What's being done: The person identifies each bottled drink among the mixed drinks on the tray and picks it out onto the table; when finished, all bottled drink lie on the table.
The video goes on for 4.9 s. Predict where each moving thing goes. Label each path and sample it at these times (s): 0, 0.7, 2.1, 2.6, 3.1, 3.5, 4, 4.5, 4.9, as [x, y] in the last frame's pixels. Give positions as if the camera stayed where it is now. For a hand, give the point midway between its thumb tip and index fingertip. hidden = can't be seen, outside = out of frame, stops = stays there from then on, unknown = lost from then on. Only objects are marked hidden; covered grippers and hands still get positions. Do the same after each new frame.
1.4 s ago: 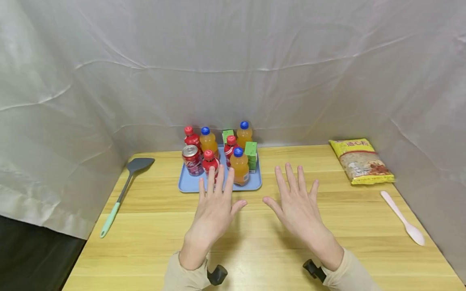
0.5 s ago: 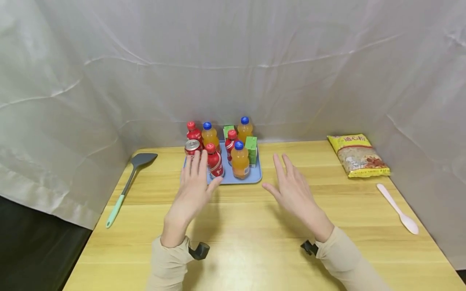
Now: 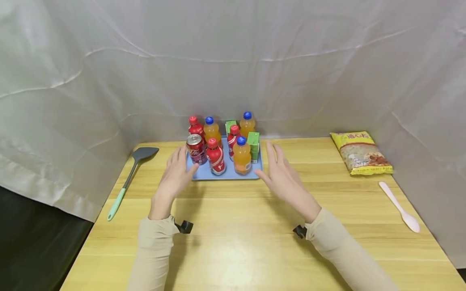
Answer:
orange drink bottle with blue cap: [242, 156] [242, 156] [248, 152] [265, 148] [275, 142] [281, 135] stops
left hand: [193, 153] [189, 161] [186, 166] [187, 164] [185, 166] stops
right hand: [262, 154] [245, 147] [247, 143] [265, 139] [278, 132] [284, 126] [286, 126] [287, 125] [274, 121]

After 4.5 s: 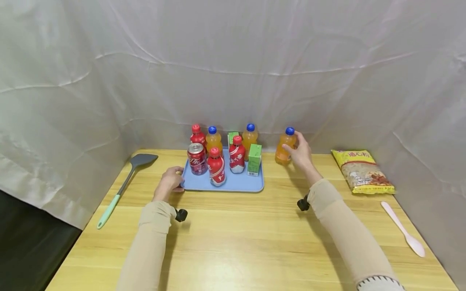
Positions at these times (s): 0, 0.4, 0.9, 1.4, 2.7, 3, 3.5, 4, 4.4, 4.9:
red drink bottle with red cap: [216, 167] [216, 167] [216, 167] [216, 167] [216, 168] [222, 162] [244, 158] [276, 152] [298, 153] [309, 152]
right hand: [290, 137] [278, 132] [230, 154] [220, 161] [215, 163] [221, 157] [243, 152] [275, 144] [298, 144] [310, 142]

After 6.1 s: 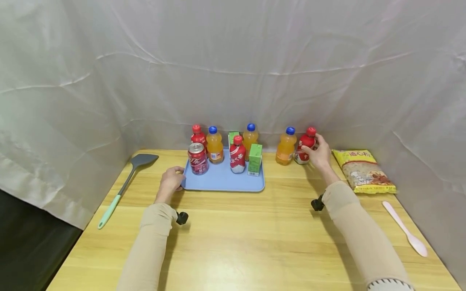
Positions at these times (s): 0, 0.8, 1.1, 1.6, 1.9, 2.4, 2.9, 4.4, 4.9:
red drink bottle with red cap: [237, 155] [237, 155] [237, 155] [237, 155] [237, 155] [236, 155] [233, 151] [286, 155] [309, 154]
right hand: [309, 139] [290, 135] [262, 140] [242, 146] [239, 148] [236, 151] [232, 148] [287, 149] [311, 148]

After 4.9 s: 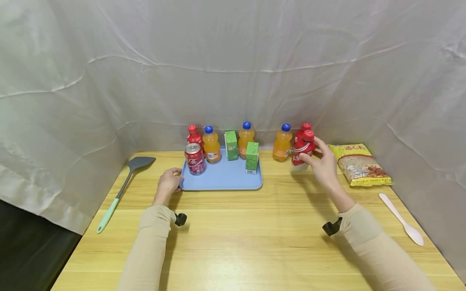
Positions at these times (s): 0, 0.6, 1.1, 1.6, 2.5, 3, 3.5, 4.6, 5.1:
red drink bottle with red cap: [304, 150] [323, 146] [323, 145] [321, 145] stops
orange drink bottle with blue cap: [246, 139] [246, 139] [246, 139] [246, 139] [246, 139] [246, 139] [246, 139] [246, 138] [247, 129]
right hand: [307, 144] [325, 139] [326, 138] [327, 138] [287, 124] [263, 126] [254, 127] [247, 132] [248, 123]

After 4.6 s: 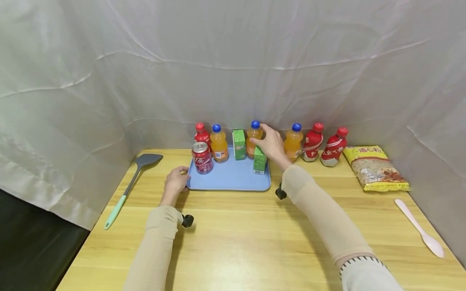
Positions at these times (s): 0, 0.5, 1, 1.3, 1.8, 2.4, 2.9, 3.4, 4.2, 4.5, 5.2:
orange drink bottle with blue cap: [255, 138] [256, 129] [266, 121] [276, 124] [297, 135] [327, 149] [335, 159] stops
right hand: [256, 131] [257, 122] [267, 113] [278, 114] [301, 125] [331, 139] [341, 149] [342, 153] [288, 138] [257, 137] [225, 139]

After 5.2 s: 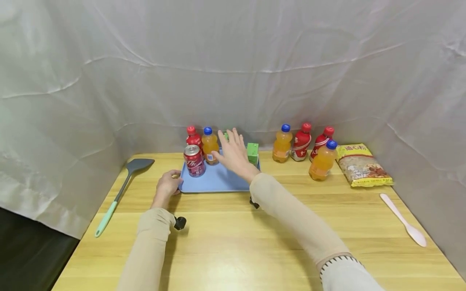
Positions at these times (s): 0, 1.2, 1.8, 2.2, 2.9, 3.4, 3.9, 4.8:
orange drink bottle with blue cap: [210, 145] [210, 147] [213, 136] [217, 135] [254, 133] [284, 141] [296, 150] [300, 157]
right hand: [217, 141] [211, 139] [212, 129] [217, 125] [255, 124] [286, 132] [300, 141] [305, 148]

